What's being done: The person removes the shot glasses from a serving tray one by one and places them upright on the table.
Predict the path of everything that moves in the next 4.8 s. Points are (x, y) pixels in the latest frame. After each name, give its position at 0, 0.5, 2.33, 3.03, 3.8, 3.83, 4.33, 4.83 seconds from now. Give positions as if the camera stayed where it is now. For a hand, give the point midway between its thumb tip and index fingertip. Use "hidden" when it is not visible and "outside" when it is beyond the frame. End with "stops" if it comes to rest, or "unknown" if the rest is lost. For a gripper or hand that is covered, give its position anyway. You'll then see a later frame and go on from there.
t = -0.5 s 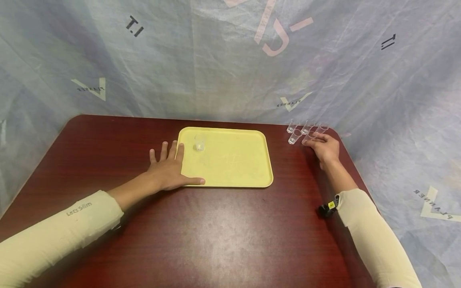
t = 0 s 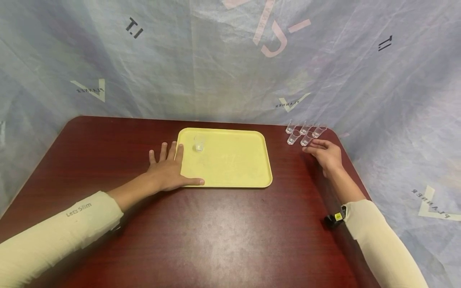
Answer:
right hand: (308, 144) (302, 150) (241, 147) (218, 145) (201, 142) (200, 142) (197, 142) (203, 146)

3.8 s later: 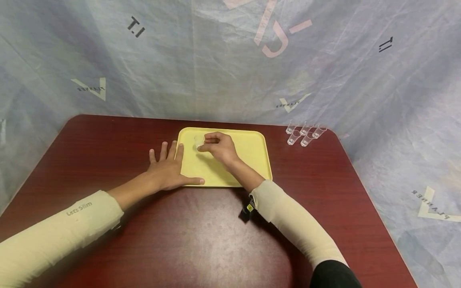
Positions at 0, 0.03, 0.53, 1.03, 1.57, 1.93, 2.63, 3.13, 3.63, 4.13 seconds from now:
clear shot glass: (199, 143) (199, 143) (199, 143) (205, 146) (226, 148) (249, 147) (291, 142) (315, 142) (328, 144) (324, 145)
right hand: (201, 142) (201, 142) (198, 142) (204, 145) (225, 146) (248, 145) (293, 139) (319, 138) (330, 140) (326, 142)

